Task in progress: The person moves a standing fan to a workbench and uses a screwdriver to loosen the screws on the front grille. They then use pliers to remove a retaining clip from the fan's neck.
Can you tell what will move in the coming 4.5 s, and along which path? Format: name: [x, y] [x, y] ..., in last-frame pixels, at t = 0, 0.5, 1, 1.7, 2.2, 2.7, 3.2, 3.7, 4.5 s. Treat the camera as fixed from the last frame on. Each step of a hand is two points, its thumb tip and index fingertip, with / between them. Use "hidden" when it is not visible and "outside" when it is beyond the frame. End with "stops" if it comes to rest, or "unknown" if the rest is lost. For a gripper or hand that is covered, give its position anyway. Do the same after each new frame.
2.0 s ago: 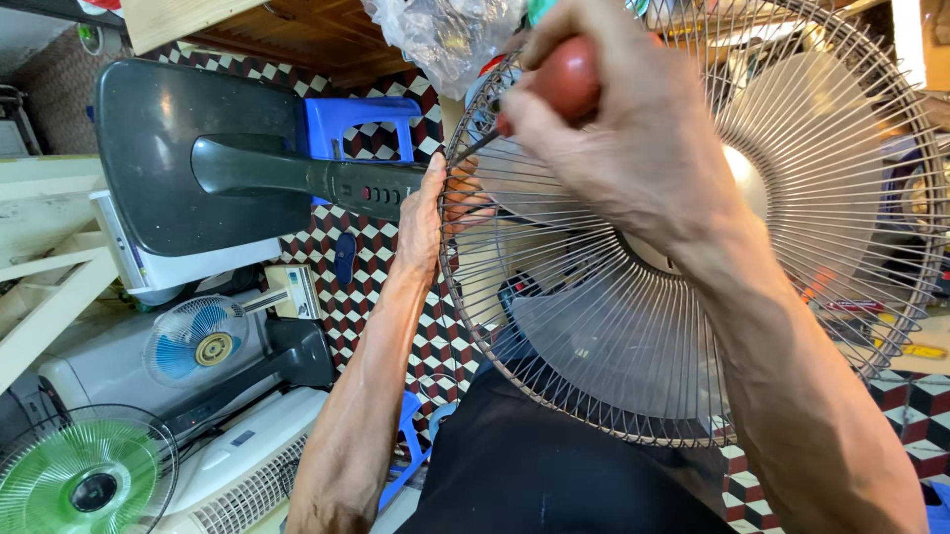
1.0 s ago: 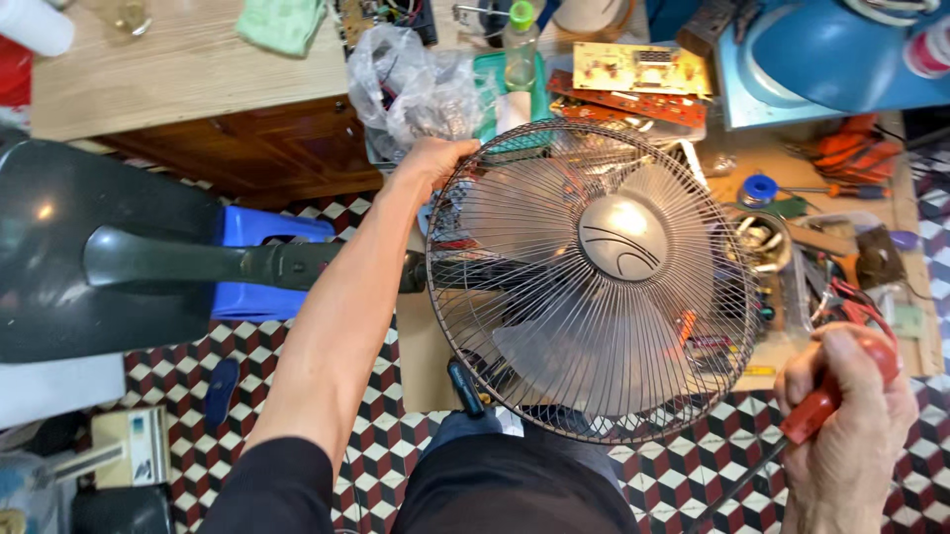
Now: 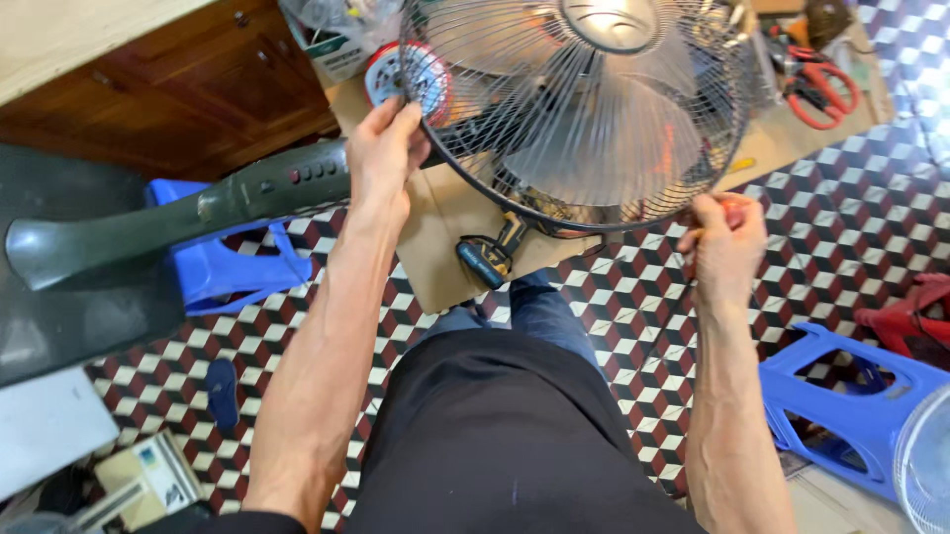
dark green standing fan with wire grille: [468, 136] [458, 136] [452, 123] [489, 147] [501, 157] [496, 146] [494, 145] [494, 141] [488, 142]
red-handled screwdriver: [710, 245] [678, 257] [701, 252] outside outside outside outside [609, 13] [611, 19]
left hand: [416, 106]/[416, 93] [450, 178]/[451, 175] [442, 175]/[444, 174] [432, 167]/[411, 157] [455, 165]/[431, 155] [459, 168]/[437, 159] [454, 167]/[436, 154] [442, 139]/[457, 149] [429, 144]/[445, 145]
right hand: [701, 195]/[710, 196] [681, 209]/[685, 214] [696, 206]/[693, 204] outside outside outside outside outside outside/[620, 7]

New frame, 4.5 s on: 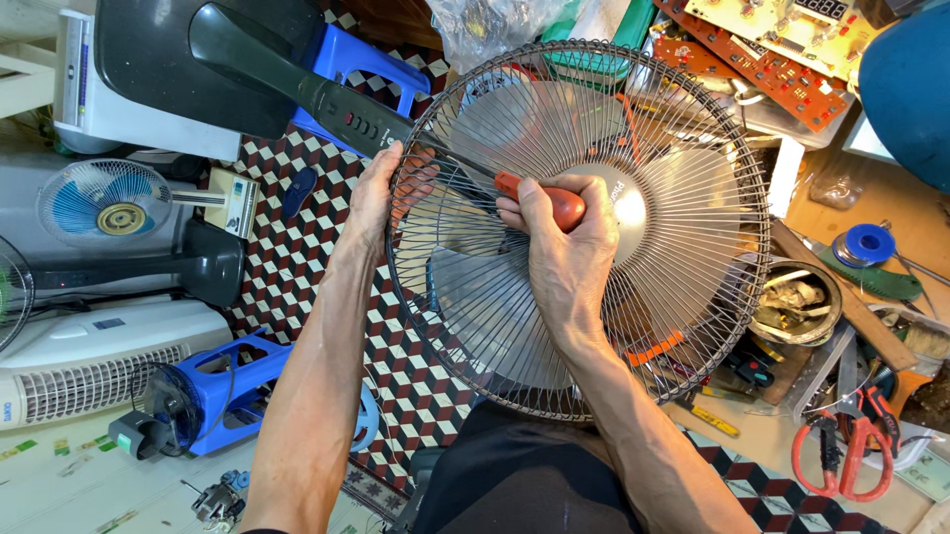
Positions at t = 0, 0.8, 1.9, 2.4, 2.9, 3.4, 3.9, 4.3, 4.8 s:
red-handled screwdriver: [514, 187] [531, 189] [502, 170] [537, 144] [497, 135] [494, 134] [472, 107] [437, 88] [478, 103]
left hand: [392, 142]/[422, 153] [392, 145]/[420, 150] [396, 141]/[424, 149] [408, 127]/[434, 125] [406, 121]/[428, 125] [405, 119]/[432, 120] [408, 114]/[433, 127] [410, 109]/[438, 141] [401, 107]/[436, 143]
right hand: [532, 184]/[543, 186] [556, 183]/[571, 179] [521, 162]/[535, 158] [562, 134]/[579, 135] [511, 126]/[535, 123] [505, 127]/[530, 126] [459, 115]/[489, 79] [413, 102]/[439, 61] [469, 116]/[500, 86]

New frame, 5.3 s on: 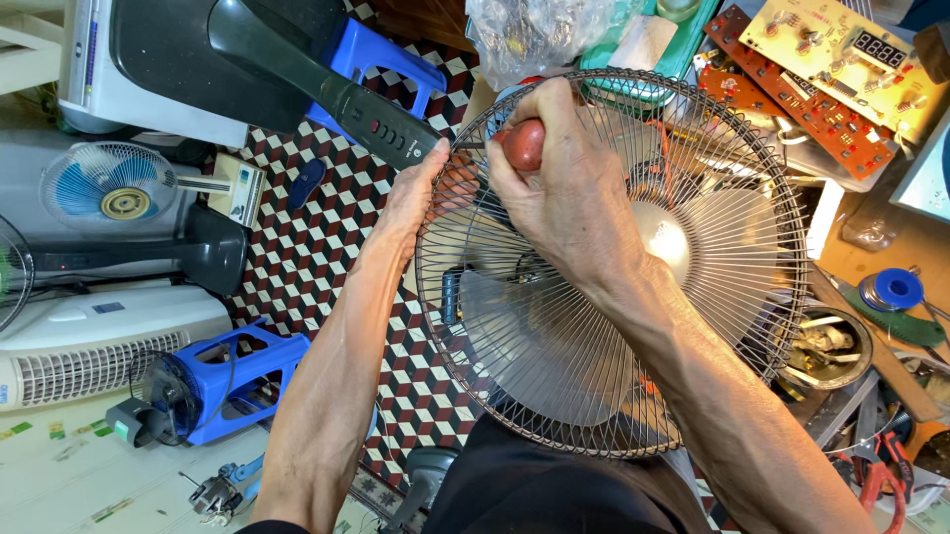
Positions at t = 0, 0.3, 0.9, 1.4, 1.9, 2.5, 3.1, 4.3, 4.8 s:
red-handled screwdriver: [514, 144] [499, 136] [478, 130] [538, 189] [604, 166] [555, 169] [549, 165] [463, 131] [689, 137]
left hand: [441, 141]/[469, 171] [440, 142]/[468, 173] [443, 145]/[465, 176] [453, 135]/[478, 160] [466, 116]/[485, 154] [467, 115]/[484, 160] [466, 117]/[482, 162] [473, 116]/[483, 159] [484, 114]/[495, 134]
right hand: [487, 145]/[522, 118] [471, 143]/[507, 110] [468, 153]/[491, 121] [533, 203]/[565, 174] [613, 169]/[660, 151] [546, 174]/[585, 147] [543, 170]/[584, 145] [452, 135]/[473, 106] [715, 131]/[764, 132]

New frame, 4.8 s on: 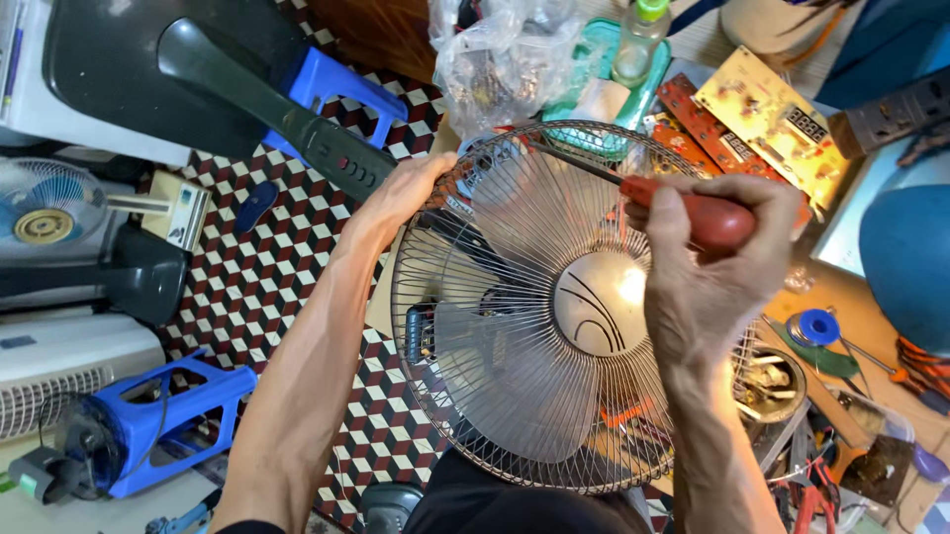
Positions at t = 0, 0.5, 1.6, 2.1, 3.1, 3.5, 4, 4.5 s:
dark green standing fan with wire grille: [453, 234] [461, 234] [494, 260] [467, 214] [454, 214] [458, 219] [462, 214] [426, 242]
red-handled screwdriver: [646, 193] [636, 184] [745, 349] outside [826, 416] stops
pliers with red and black handles: [821, 475] [821, 475] [821, 475] [821, 475] [821, 475] [822, 458] [875, 476] hidden
left hand: [455, 154]/[464, 171] [502, 125]/[488, 135] [461, 167]/[459, 178] [483, 129]/[479, 134] [465, 124]/[465, 137] [473, 131]/[468, 142] [491, 127]/[485, 138] [437, 149]/[442, 155]
right hand: [669, 193]/[710, 198] [666, 198]/[711, 202] [832, 397]/[847, 396] outside outside [843, 487]/[852, 487] outside unknown

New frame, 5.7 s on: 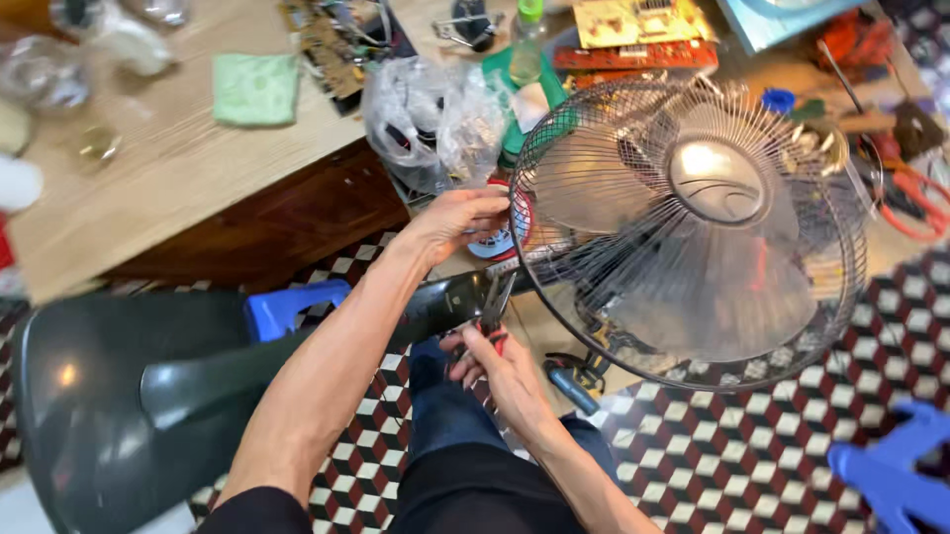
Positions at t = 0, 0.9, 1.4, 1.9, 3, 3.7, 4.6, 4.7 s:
dark green standing fan with wire grille: [557, 267] [521, 246] [508, 260] [508, 260] [508, 260] [508, 260] [517, 245] [522, 242]
pliers with red and black handles: [494, 314] [476, 259] [452, 240] [429, 233] [438, 214] [435, 213] [425, 172] [424, 166]
left hand: [508, 203]/[515, 200] [473, 234]/[501, 222] [463, 227]/[489, 221] [399, 209]/[427, 207] [415, 222]/[422, 232] [412, 226]/[418, 224] [425, 195]/[395, 189] [426, 192]/[397, 188]
right hand: [477, 332]/[458, 344] [456, 247]/[447, 257] [436, 233]/[443, 244] [443, 213]/[434, 223] [438, 190]/[420, 215] [427, 192]/[412, 215] [523, 317]/[507, 306] [528, 318]/[515, 303]

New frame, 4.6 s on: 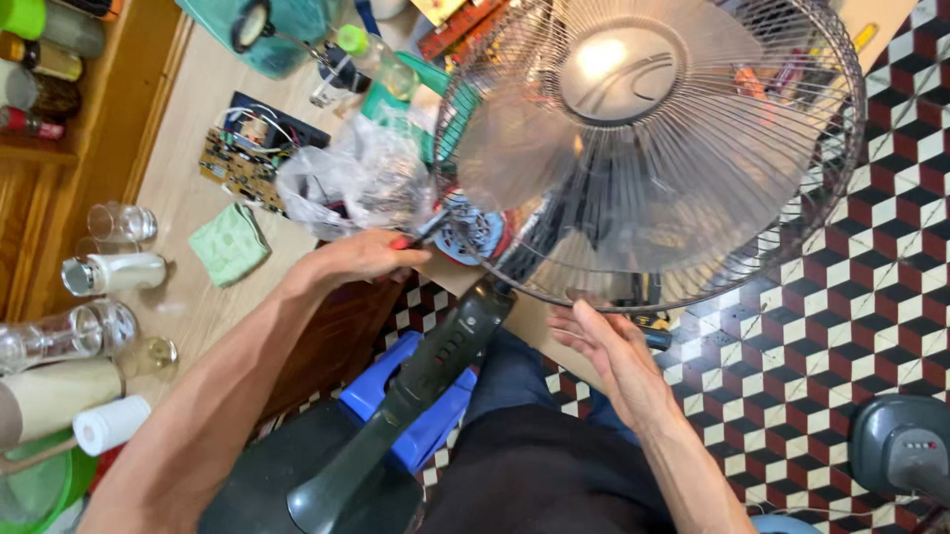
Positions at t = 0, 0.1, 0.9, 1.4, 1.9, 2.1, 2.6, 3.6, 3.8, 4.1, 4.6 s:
dark green standing fan with wire grille: [534, 245] [536, 239] [583, 218] [583, 221] [584, 222] [584, 223] [585, 223] [567, 233] [562, 237] [558, 237] [545, 239]
pliers with red and black handles: [416, 236] [410, 232] [424, 231] [423, 241] [429, 232] [425, 232] [421, 237] [446, 293] [462, 297] [477, 289] [484, 289]
left hand: [429, 255]/[404, 267] [427, 252]/[404, 265] [452, 242]/[442, 255] [449, 250]/[437, 262] [455, 240]/[440, 250] [452, 243]/[432, 252] [451, 257]/[424, 265] [465, 302]/[457, 301] [483, 303]/[469, 289] [499, 294]/[485, 279] [503, 287]/[490, 283]
right hand: [584, 311]/[566, 307] [589, 309]/[571, 300] [605, 294]/[595, 267] [616, 292]/[602, 265] [618, 295]/[602, 267] [619, 296]/[603, 268] [616, 299]/[596, 274] [618, 304]/[601, 276] [616, 303]/[599, 274] [611, 303]/[598, 274] [603, 305]/[592, 277]

